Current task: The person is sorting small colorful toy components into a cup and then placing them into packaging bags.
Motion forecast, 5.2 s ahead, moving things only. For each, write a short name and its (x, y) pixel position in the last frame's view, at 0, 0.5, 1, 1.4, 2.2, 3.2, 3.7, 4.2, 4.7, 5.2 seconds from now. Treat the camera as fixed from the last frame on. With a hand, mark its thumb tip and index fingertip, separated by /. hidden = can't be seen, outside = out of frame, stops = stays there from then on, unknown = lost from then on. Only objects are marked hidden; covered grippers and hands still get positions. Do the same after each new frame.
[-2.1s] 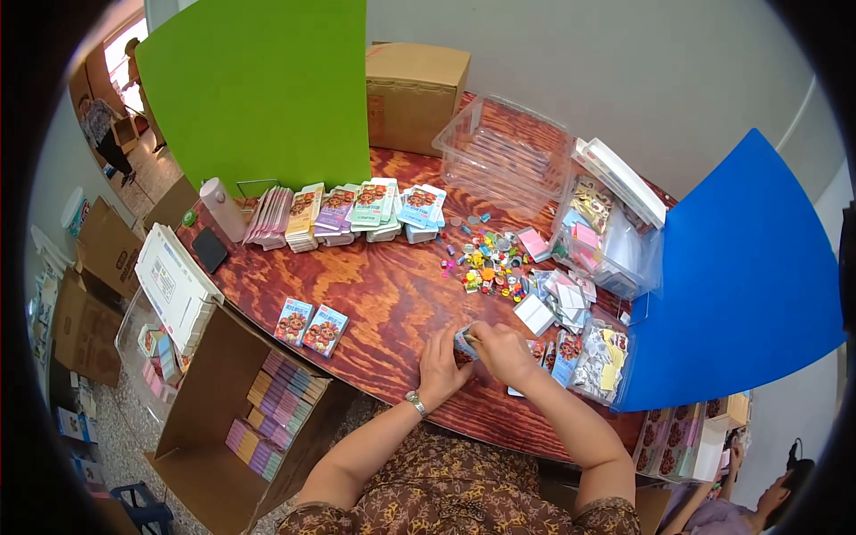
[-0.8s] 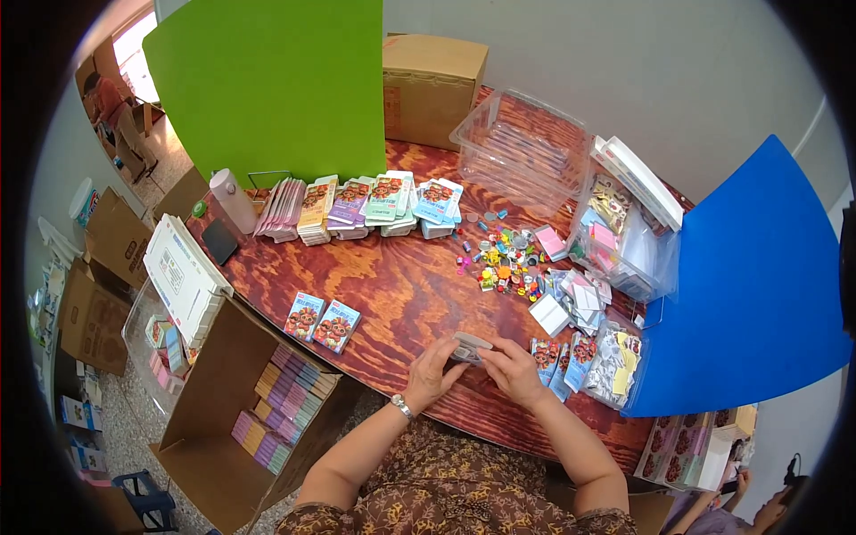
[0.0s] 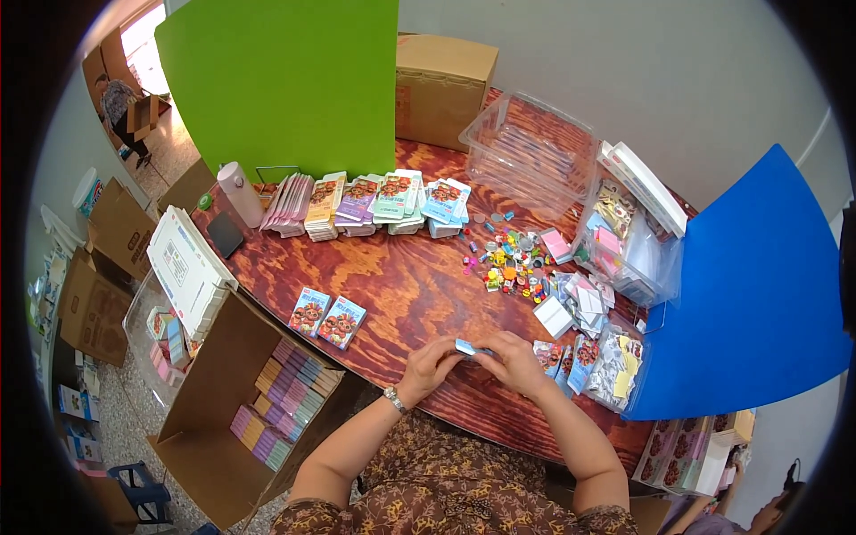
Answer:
blue printed packet: (465, 349) (461, 349) (463, 350) (470, 353) (421, 350) (371, 337) stops
blue printed packet: (564, 369) (564, 369) (564, 369) (564, 369) (564, 369) (555, 357) (497, 353) (493, 345) (490, 343) (471, 331)
white paper cards: (552, 316) (552, 316) (552, 316) (552, 316) (552, 316) (552, 316) (545, 311) (521, 325) (496, 337) (467, 333)
left hand: (459, 355)/(458, 342) (461, 356)/(454, 339) (460, 356)/(461, 338) (460, 357)/(464, 344) (404, 343)/(414, 318) (514, 389)/(521, 342) (494, 369)/(481, 335) (501, 364)/(481, 330) (500, 363)/(481, 337) (479, 352)/(457, 317)
right hand: (479, 358)/(475, 344) (478, 359)/(474, 350) (476, 365)/(469, 351) (489, 368)/(482, 346) (487, 363)/(484, 339) (570, 363)/(570, 345) (542, 322)/(547, 289) (549, 327)/(549, 321) (523, 344)/(518, 331) (513, 320)/(510, 304)

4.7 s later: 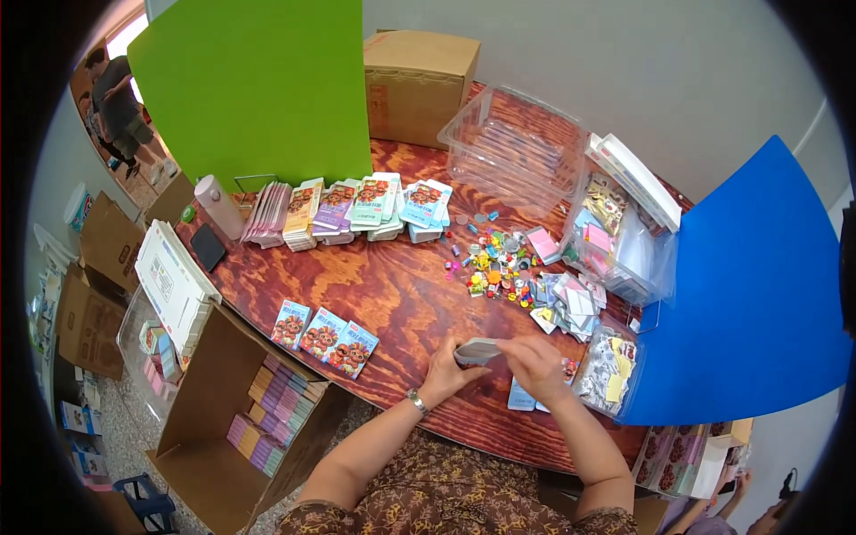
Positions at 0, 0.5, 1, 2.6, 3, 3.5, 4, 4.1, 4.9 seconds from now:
blue printed packet: (473, 353) (452, 344) (453, 347) (468, 334) (460, 343) (455, 345) (452, 347) stops
white paper cards: (480, 346) (454, 339) (456, 341) (471, 331) hidden hidden hidden hidden hidden
small colorful toy pieces: hidden hidden (512, 240) (482, 304) (462, 326) hidden hidden hidden hidden
left hand: (487, 370)/(468, 344) (466, 358)/(442, 323) (466, 362)/(442, 327) (471, 355)/(452, 318) (470, 365)/(445, 324) (464, 362)/(444, 325) stops
right hand: (509, 353)/(502, 341) (499, 327)/(496, 310) (512, 246)/(514, 233) (484, 306)/(488, 288) (475, 351)/(468, 335) (598, 315)/(600, 299) (613, 348)/(620, 342) (609, 343)/(620, 338) (611, 364)/(614, 361)

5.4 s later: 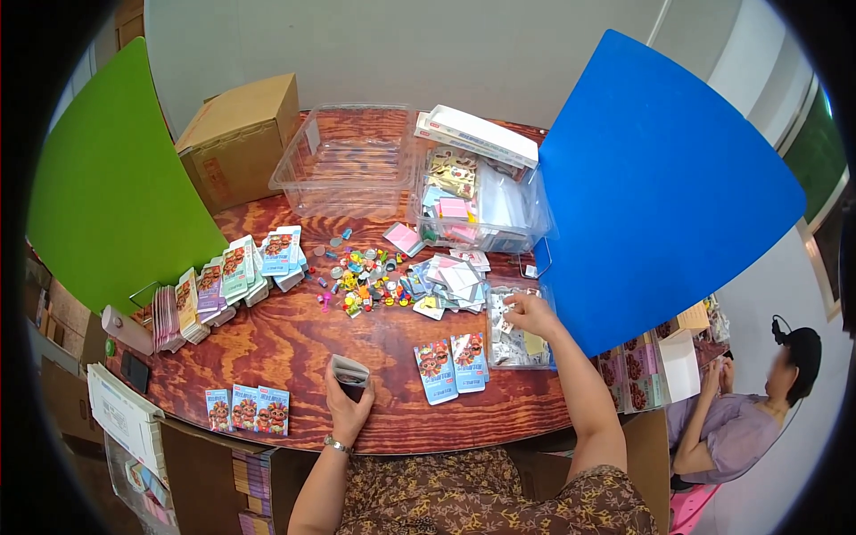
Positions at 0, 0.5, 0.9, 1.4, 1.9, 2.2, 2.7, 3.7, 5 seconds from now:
blue printed packet: (350, 374) (350, 373) (375, 366) (361, 372) (365, 378) (364, 381) stops
small sticker: (507, 310) (511, 311) (388, 353) hidden hidden hidden hidden hidden hidden
left hand: (370, 383)/(336, 359) (369, 383)/(335, 359) (385, 384)/(352, 357) (382, 388)/(338, 362) (369, 396)/(353, 378) (360, 396)/(355, 382) (359, 394)/(351, 386) (361, 394)/(356, 383) (361, 399)/(358, 389)
right hand: (505, 316)/(506, 305) (507, 310)/(513, 309) (400, 346)/(399, 337) (386, 375)/(380, 364) (385, 381)/(376, 372) (378, 376)/(372, 366) (376, 388)/(371, 378) (379, 393)/(368, 385) (389, 393)/(374, 383)

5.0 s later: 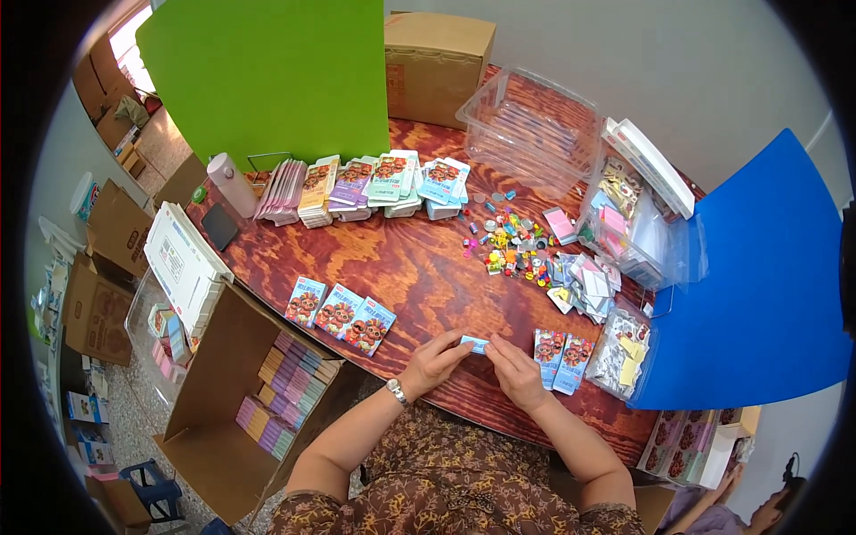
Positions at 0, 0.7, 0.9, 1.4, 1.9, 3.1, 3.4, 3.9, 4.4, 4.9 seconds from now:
blue printed packet: (475, 344) (404, 336) (393, 344) stops
blue printed packet: (546, 357) (546, 357) (565, 364) (563, 364) (531, 351) (497, 332) (502, 316) (497, 296) (504, 289) (498, 283)
pale pink paper cards: hidden hidden hidden (599, 283) (587, 274) (494, 328) stops
small colorful toy pieces: hidden hidden hidden hidden hidden hidden (547, 277) (520, 283) (537, 234) (527, 233)
left hand: (463, 354)/(469, 344) (408, 332)/(414, 308) (458, 354)/(467, 332) (511, 374)/(499, 321) (504, 363)/(486, 333) (493, 357)/(476, 319) stops
right hand: (493, 361)/(488, 345) (520, 357)/(526, 319) (538, 362)/(543, 323) (509, 331)/(501, 322) (574, 288)/(585, 287) (510, 351)/(502, 337) (544, 281)/(546, 269) (518, 290)/(526, 280) (536, 237)/(544, 229) (524, 232)/(526, 221)

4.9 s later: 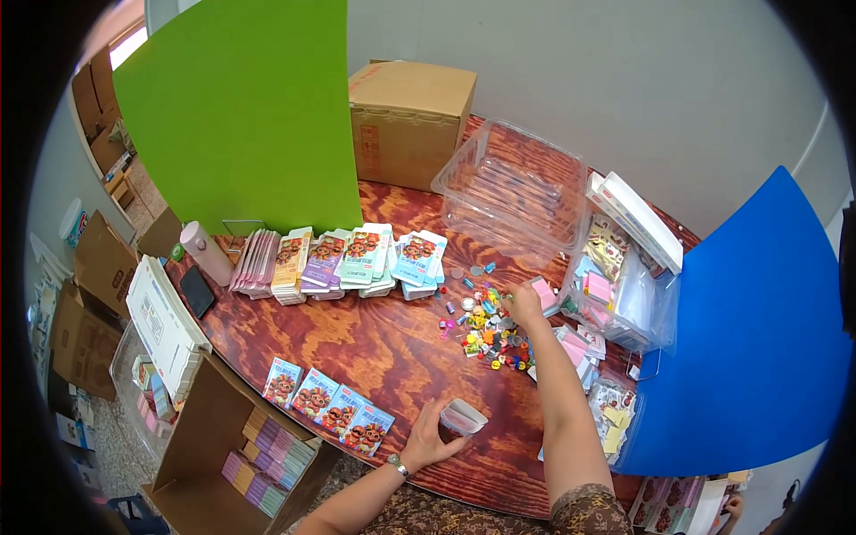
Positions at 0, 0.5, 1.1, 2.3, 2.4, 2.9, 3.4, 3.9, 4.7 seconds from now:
blue printed packet: (461, 419) (460, 418) (464, 413) (462, 412) (451, 409) (451, 409) (448, 407) (449, 408) (465, 412)
small red and white sticker: hidden hidden hidden hidden hidden hidden (607, 404) (590, 403) (572, 408)
right hand: (504, 300)/(506, 289) (500, 304)/(511, 296) (514, 299)/(522, 292) (468, 415)/(463, 396) (477, 420)/(473, 400) (606, 421)/(612, 409) (612, 411)/(613, 404) (581, 413)/(589, 396) (561, 412)/(567, 406)

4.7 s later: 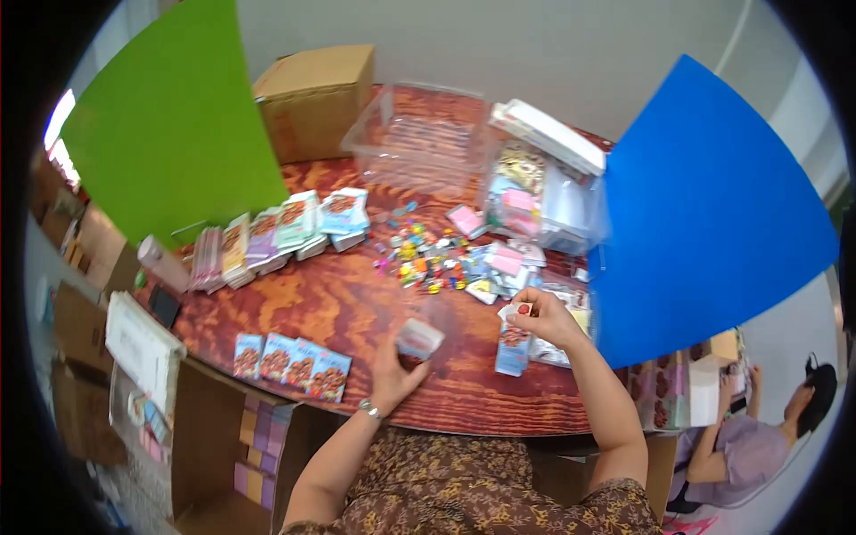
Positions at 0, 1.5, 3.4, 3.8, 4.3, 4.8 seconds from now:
blue printed packet: (417, 341) (416, 356) (411, 361) (357, 372) (347, 374) (347, 374)
blue printed packet: (512, 348) (512, 348) (512, 348) (510, 343) (448, 359) (432, 356)
left hand: (425, 362)/(403, 328) (408, 368)/(403, 354) (408, 370)/(408, 357) (350, 356)/(352, 337) (457, 383)/(431, 334) (446, 369)/(424, 341)
right hand: (507, 318)/(513, 312) (431, 355)/(423, 349) (438, 372)/(419, 357) (506, 380)/(497, 340) (462, 352)/(453, 336) (506, 270)/(514, 253)

